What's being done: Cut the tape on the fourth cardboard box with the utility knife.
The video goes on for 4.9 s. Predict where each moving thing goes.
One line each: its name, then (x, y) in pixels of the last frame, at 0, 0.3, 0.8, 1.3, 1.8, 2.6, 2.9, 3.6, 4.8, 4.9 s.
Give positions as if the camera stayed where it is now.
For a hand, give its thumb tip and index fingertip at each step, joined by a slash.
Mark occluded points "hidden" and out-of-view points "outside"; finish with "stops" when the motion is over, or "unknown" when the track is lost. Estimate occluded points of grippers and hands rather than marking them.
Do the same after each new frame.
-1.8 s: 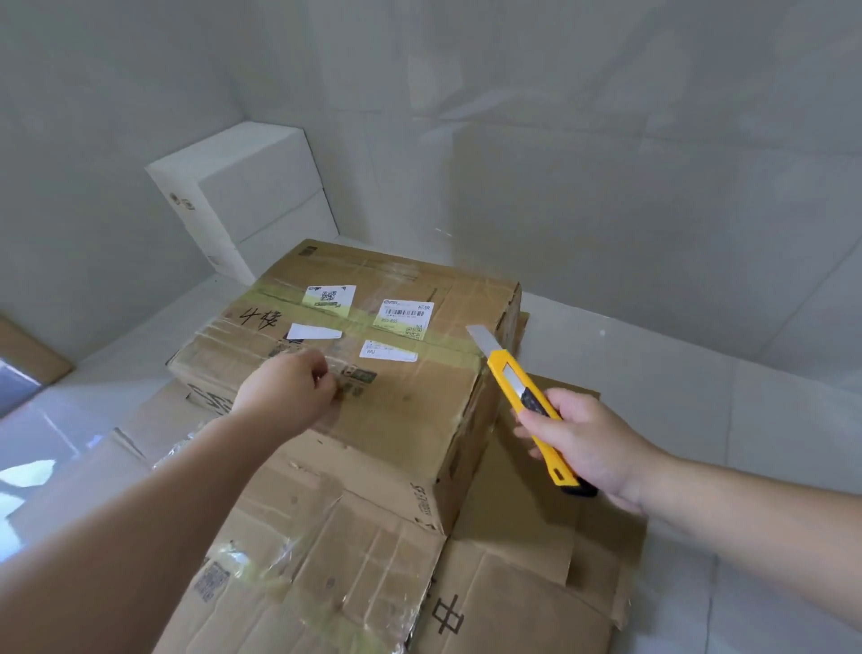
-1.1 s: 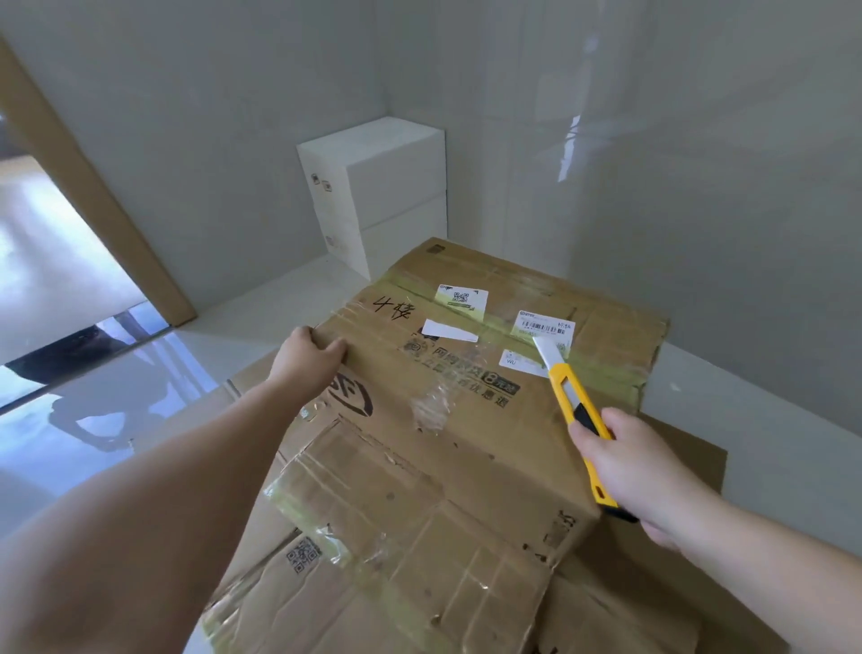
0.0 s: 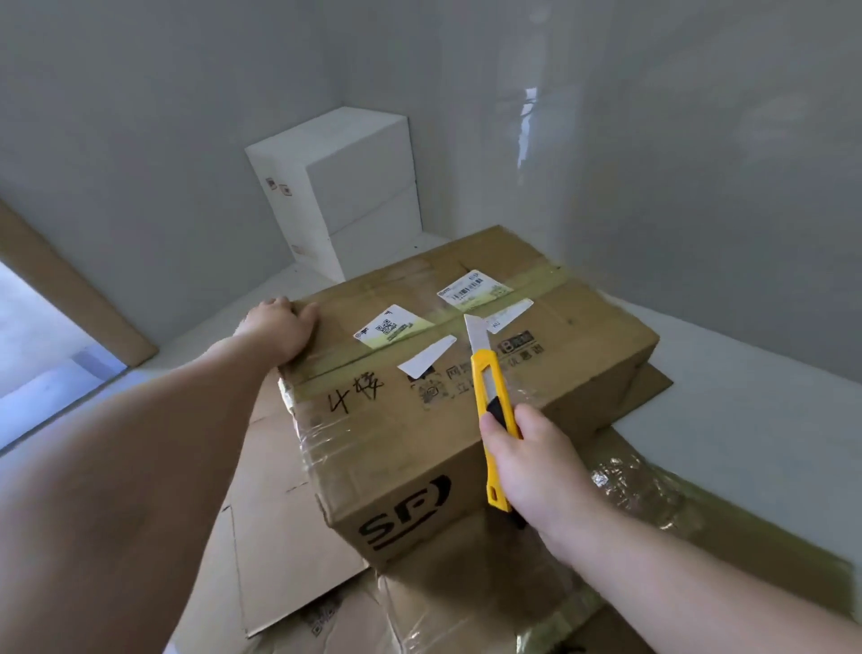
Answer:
yellow utility knife: (493, 411) (482, 370) (588, 311) (646, 440) (762, 509) (788, 496) (761, 515) (737, 558) outside outside
brown SF Express cardboard box: (451, 371) (428, 365) (459, 369) (457, 365) (628, 388) (724, 422) (710, 429) (717, 434) (701, 442) (704, 443)
left hand: (313, 303)/(288, 309) (293, 332)/(252, 339) (395, 432)/(361, 415) (328, 427)/(317, 429) (594, 462)/(567, 461) (622, 526)/(569, 510) (598, 542)/(550, 523) (605, 533)/(558, 527) (585, 505)/(547, 508) (586, 504)/(546, 508)
right hand: (485, 407)/(485, 435) (474, 362)/(486, 393) (580, 312)/(579, 341) (635, 436)/(632, 462) (749, 490)/(732, 514) (786, 467)/(758, 481) (757, 488)/(729, 505) (723, 536)/(703, 558) (661, 636)/outside (663, 645)/outside

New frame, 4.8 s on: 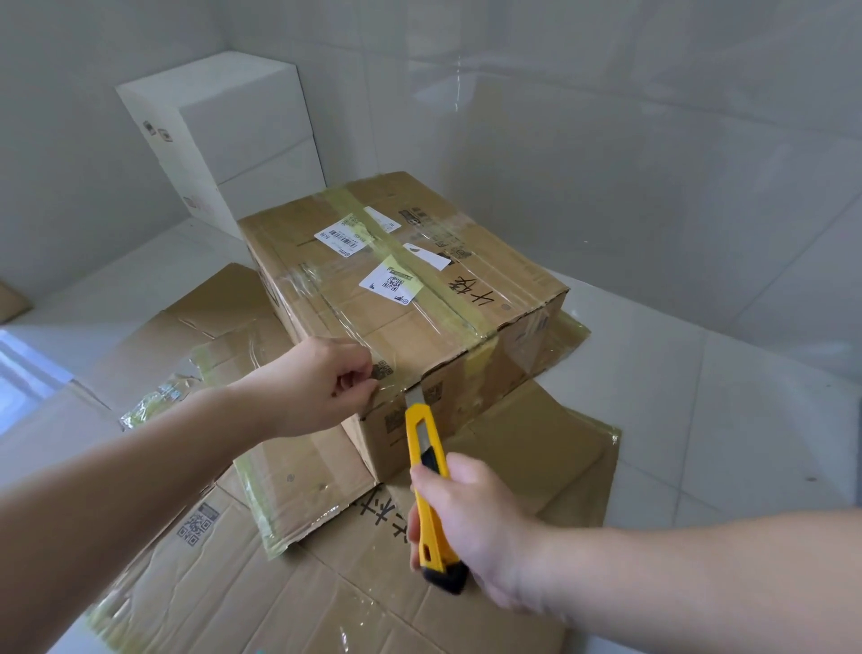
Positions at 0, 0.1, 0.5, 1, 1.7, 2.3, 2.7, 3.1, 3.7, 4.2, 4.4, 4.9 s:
yellow utility knife: (430, 485) (430, 488) (502, 475) (512, 357) (418, 290) (360, 238) (350, 227) (351, 239) (327, 240) (342, 246) stops
brown SF Express cardboard box: (404, 303) (405, 303) (400, 301) (403, 298) (422, 372) (402, 339) (398, 341) (412, 346) (405, 350) (404, 351) (408, 351) (413, 352)
left hand: (371, 380)/(350, 389) (371, 378)/(349, 389) (378, 345)/(348, 366) (424, 364)/(407, 375) (322, 305)/(311, 313) (291, 245)/(292, 247) (282, 225)/(298, 233) (303, 245)/(310, 259) stops
right hand: (413, 462)/(414, 492) (411, 467)/(412, 497) (486, 460)/(487, 494) (501, 348)/(499, 376) (412, 290)/(421, 309) (363, 245)/(376, 259) (357, 231)/(366, 246) (357, 245)/(371, 257) (344, 249)/(349, 253) (353, 253)/(364, 262) (357, 251)/(370, 260) (361, 254)/(372, 262)

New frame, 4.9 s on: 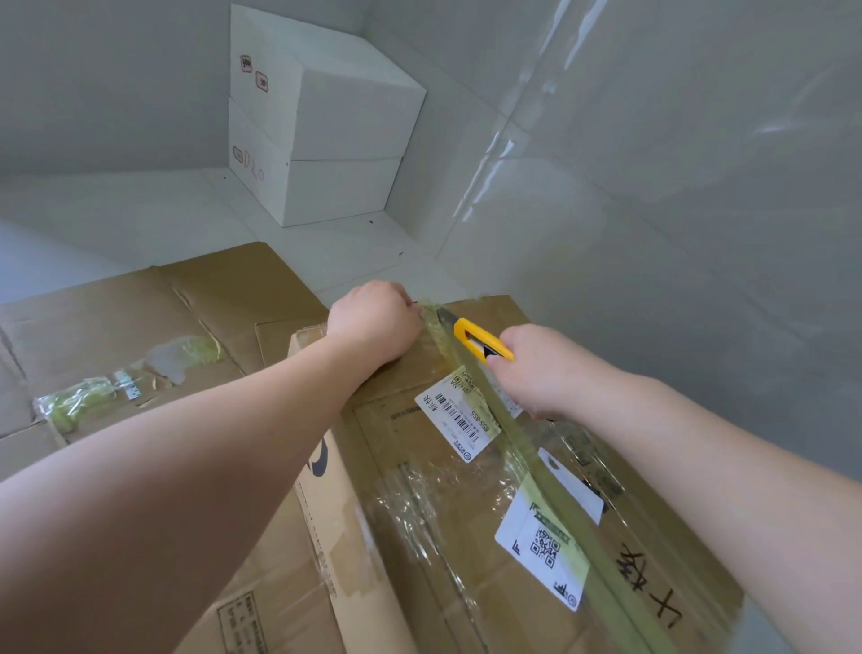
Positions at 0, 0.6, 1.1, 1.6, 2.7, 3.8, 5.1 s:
yellow utility knife: (481, 342) (526, 420) (586, 486) (629, 562) outside outside (763, 609)
brown SF Express cardboard box: (492, 485) (491, 489) (489, 504) (481, 499) (514, 553) (611, 611) (801, 549)
left hand: (409, 298)/(406, 309) (407, 299)/(406, 310) (408, 300)/(405, 307) (408, 302)/(404, 300) (555, 535)/(580, 543) (680, 588)/(662, 592) (759, 563)/(761, 578)
right hand: (492, 354)/(507, 373) (538, 425)/(563, 452) (594, 496)/(629, 526) (637, 575)/(675, 606) outside outside (752, 603)/(747, 627)

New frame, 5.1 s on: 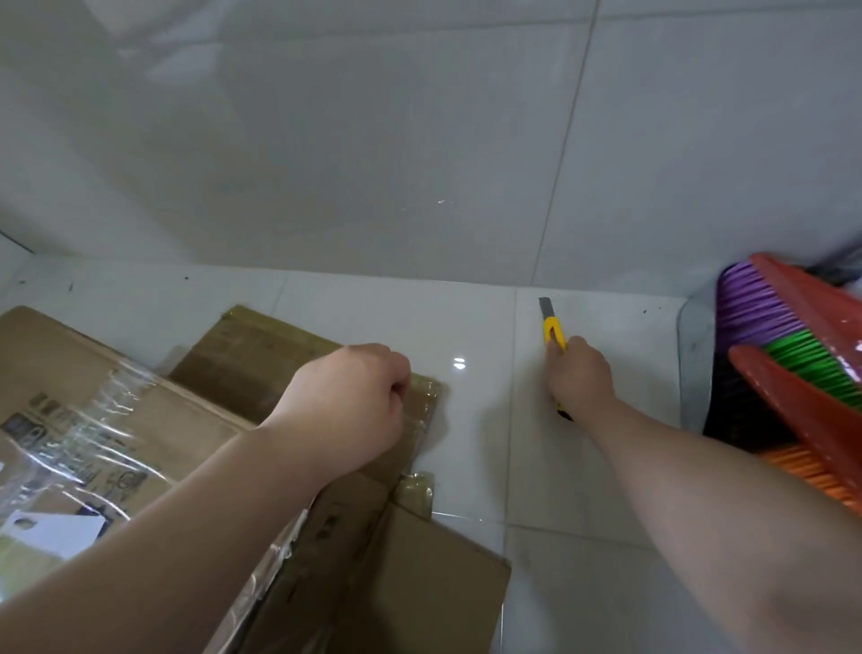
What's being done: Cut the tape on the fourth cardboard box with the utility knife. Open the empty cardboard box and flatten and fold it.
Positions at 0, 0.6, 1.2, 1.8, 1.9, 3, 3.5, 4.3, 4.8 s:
yellow utility knife: (555, 344) (461, 301) (525, 346) (429, 424) stops
brown SF Express cardboard box: (128, 479) (128, 479) (128, 479) (128, 479) (128, 479) outside outside (66, 625) outside
left hand: (379, 384)/(396, 394) (476, 365)/(486, 377) (413, 351)/(425, 342) (12, 406)/(80, 396) outside outside outside outside outside
right hand: (555, 340)/(563, 364) (460, 300)/(453, 282) (538, 355)/(539, 358) (331, 240)/(329, 235) (95, 325)/(106, 317) (26, 566)/(21, 531) outside (114, 438)/(139, 347) outside

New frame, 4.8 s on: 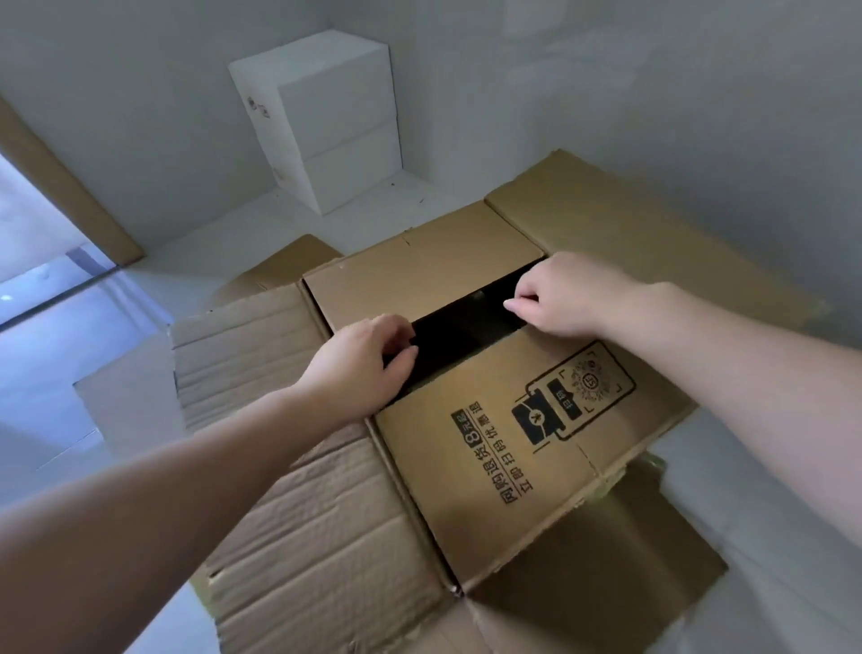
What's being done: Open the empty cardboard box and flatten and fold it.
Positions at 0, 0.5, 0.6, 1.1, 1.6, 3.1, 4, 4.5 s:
brown SF Express cardboard box: (478, 371) (487, 401) (485, 409) (474, 406) (460, 385) (445, 316) (485, 317) (431, 309)
left hand: (414, 343)/(414, 333) (614, 531)/(556, 477) (634, 568)/(564, 504) (517, 431)/(491, 413) (384, 293)/(375, 232) (240, 290)/(208, 310) (279, 200)/(302, 195) (218, 209)/(218, 206)
right hand: (504, 293)/(546, 315) (690, 510)/(625, 415) (696, 575)/(607, 443) (553, 459)/(559, 427) (498, 349)/(500, 308) (589, 244)/(620, 206) (544, 237)/(566, 191) (514, 251)/(535, 210)

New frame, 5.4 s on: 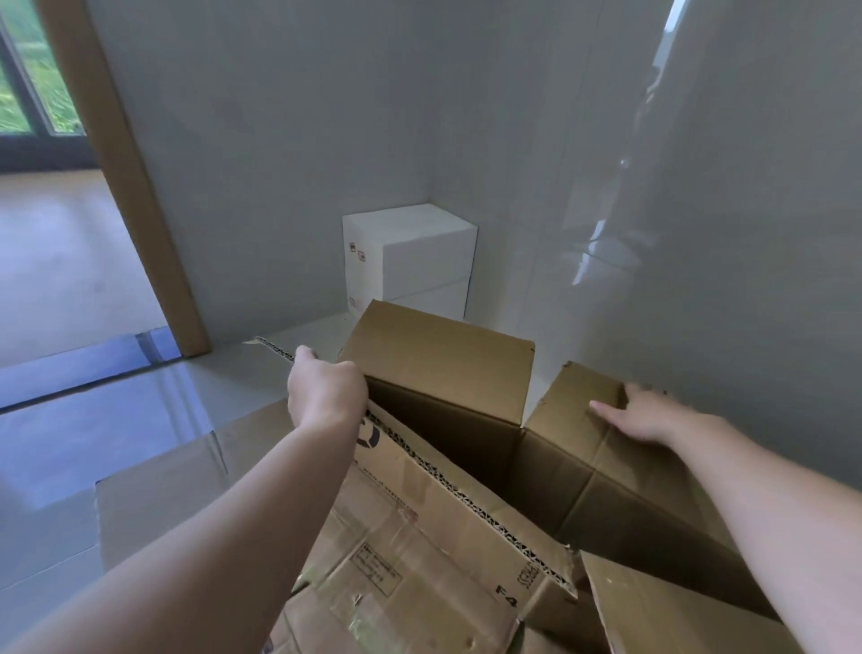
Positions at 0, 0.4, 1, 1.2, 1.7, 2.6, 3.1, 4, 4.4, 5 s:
brown SF Express cardboard box: (505, 499) (506, 502) (545, 542) (546, 547) (555, 567) (592, 506) (570, 466) (445, 647) outside outside
left hand: (332, 382)/(312, 350) (333, 372)/(301, 345) (355, 344)/(331, 341) (362, 350)/(314, 298) (497, 411)/(532, 420) (483, 349)/(539, 328) (415, 401)/(458, 398) (227, 631)/(279, 624) outside (329, 626)/(328, 562)
right hand: (590, 400)/(632, 382) (603, 386)/(642, 374) (716, 550)/(676, 494) (702, 513)/(695, 505) (747, 578)/(742, 572) (780, 432)/(787, 416) (616, 548)/(580, 508) outside outside outside

